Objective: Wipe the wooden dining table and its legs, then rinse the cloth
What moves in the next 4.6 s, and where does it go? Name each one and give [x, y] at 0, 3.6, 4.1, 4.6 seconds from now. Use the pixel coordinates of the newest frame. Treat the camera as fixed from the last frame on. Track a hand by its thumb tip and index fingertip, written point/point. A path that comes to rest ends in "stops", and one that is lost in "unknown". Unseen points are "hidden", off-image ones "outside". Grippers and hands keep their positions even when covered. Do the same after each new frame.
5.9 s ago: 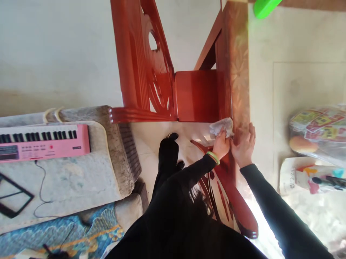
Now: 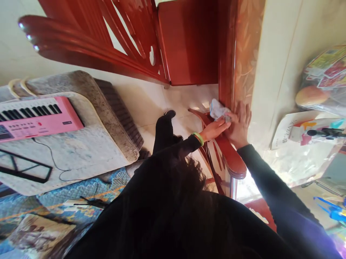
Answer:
grey cleaning cloth: [219, 110] [212, 121] [212, 145] [211, 171]
left hand: [230, 120]/[233, 119] [212, 108]/[215, 110] unknown

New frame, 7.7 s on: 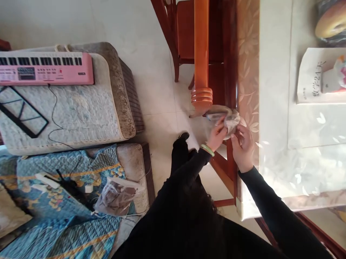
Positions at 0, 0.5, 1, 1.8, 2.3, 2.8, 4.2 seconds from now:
grey cleaning cloth: [227, 121] [228, 104] [229, 89] [221, 76] [223, 123] [224, 92] hidden
right hand: [233, 135]/[236, 127] [238, 105]/[234, 101] [237, 91]/[232, 88] [236, 79]/[228, 78] [242, 127]/[233, 123] [242, 99]/[233, 95] [244, 187]/[237, 182]

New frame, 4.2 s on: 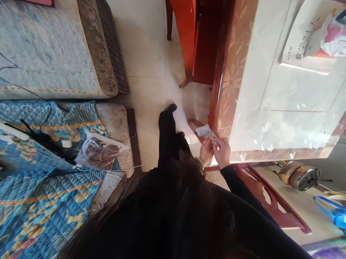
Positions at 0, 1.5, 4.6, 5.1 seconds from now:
grey cleaning cloth: hidden hidden [207, 158] [241, 153]
right hand: [216, 141]/[211, 138] [217, 153]/[214, 149] [211, 163]/[208, 148] [243, 156]/[245, 147]

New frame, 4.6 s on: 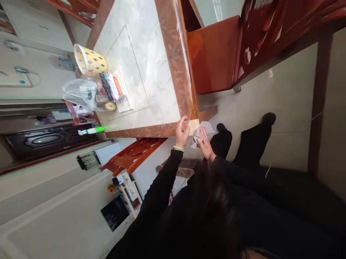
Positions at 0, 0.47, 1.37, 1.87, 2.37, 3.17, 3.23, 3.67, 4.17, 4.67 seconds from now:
grey cleaning cloth: [202, 134] [194, 87] [198, 100] [180, 24] [183, 42] outside outside outside outside [208, 125]
left hand: [191, 125]/[187, 115] [187, 128]/[188, 119] [183, 127]/[189, 121] unknown
right hand: [199, 136]/[198, 127] [189, 94]/[189, 82] [189, 105]/[191, 88] [170, 25]/[173, 5] [174, 39]/[180, 21] outside outside outside outside [207, 117]/[207, 118]

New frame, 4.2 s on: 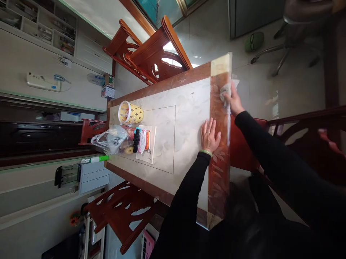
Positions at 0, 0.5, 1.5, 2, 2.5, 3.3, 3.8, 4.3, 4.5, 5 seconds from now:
grey cleaning cloth: [228, 92] [242, 228] [213, 91] [209, 102] [189, 222] outside outside [64, 258] [57, 254] [60, 234]
left hand: [218, 132]/[215, 121] [225, 153]/[218, 139] [218, 102]/[212, 96] [216, 122]/[210, 114] [210, 245]/[207, 231] outside unknown
right hand: [222, 92]/[229, 79] [243, 220]/[240, 216] [209, 107]/[208, 103] [207, 124]/[205, 119] [194, 241]/[190, 228] outside outside unknown

